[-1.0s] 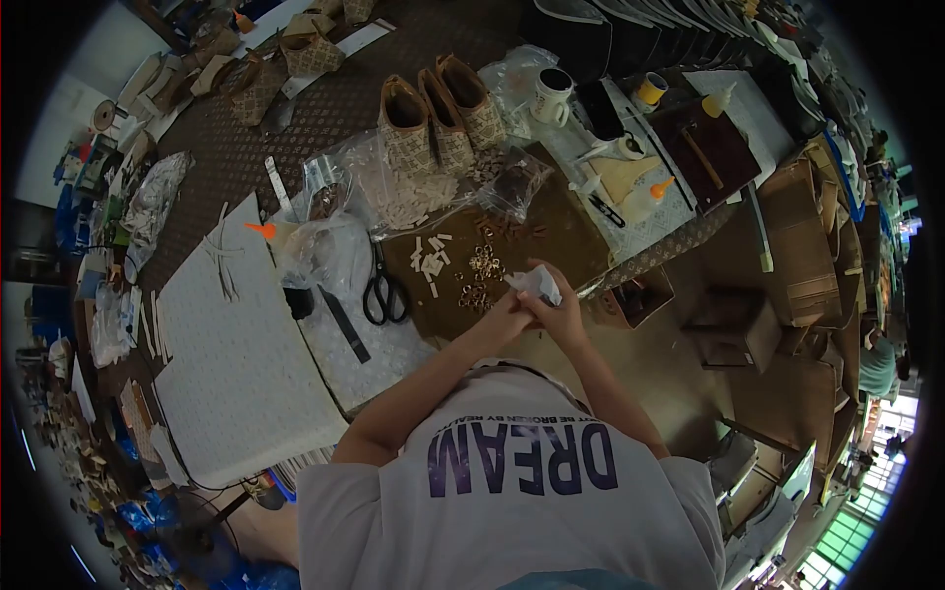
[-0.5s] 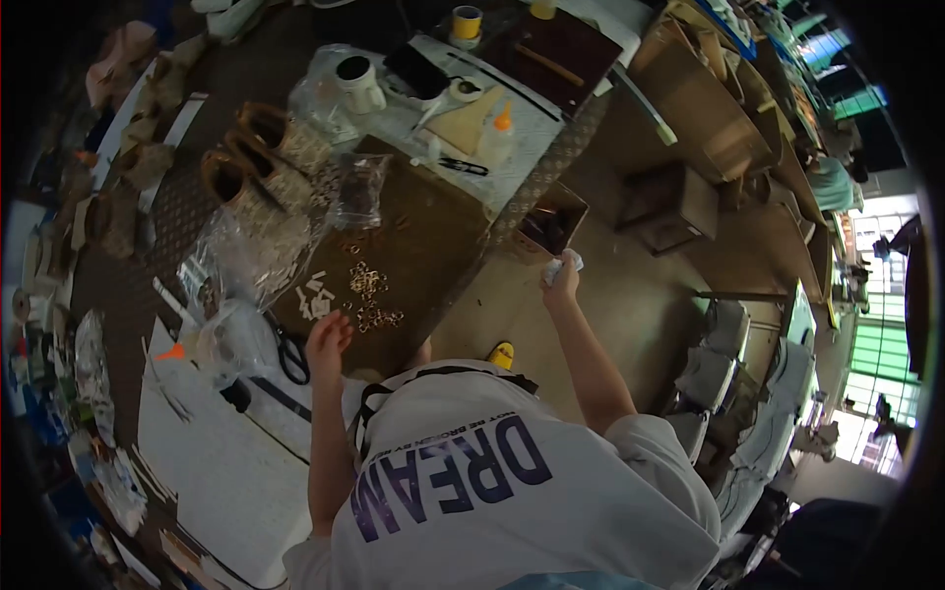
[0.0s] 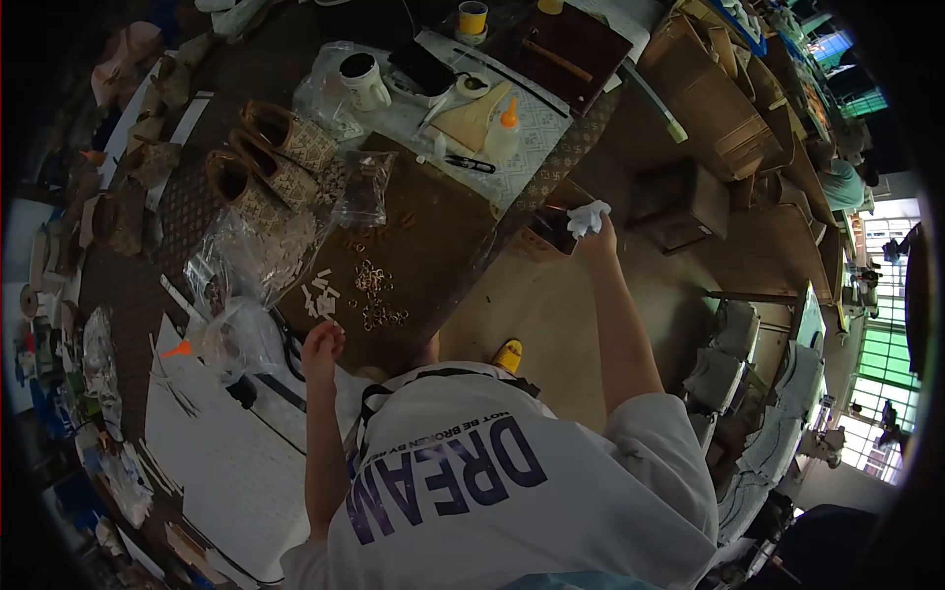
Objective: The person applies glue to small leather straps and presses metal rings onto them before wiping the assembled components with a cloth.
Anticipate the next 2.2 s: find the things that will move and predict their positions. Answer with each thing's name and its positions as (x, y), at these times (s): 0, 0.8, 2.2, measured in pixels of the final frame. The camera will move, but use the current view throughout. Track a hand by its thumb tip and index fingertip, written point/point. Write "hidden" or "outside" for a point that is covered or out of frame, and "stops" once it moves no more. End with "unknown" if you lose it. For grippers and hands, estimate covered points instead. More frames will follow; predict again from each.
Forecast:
left hand: (329, 334)/(330, 323) (351, 304)/(346, 303) (368, 291)/(372, 288)
right hand: (599, 212)/(597, 216) (462, 230)/(463, 225) (429, 240)/(433, 229)

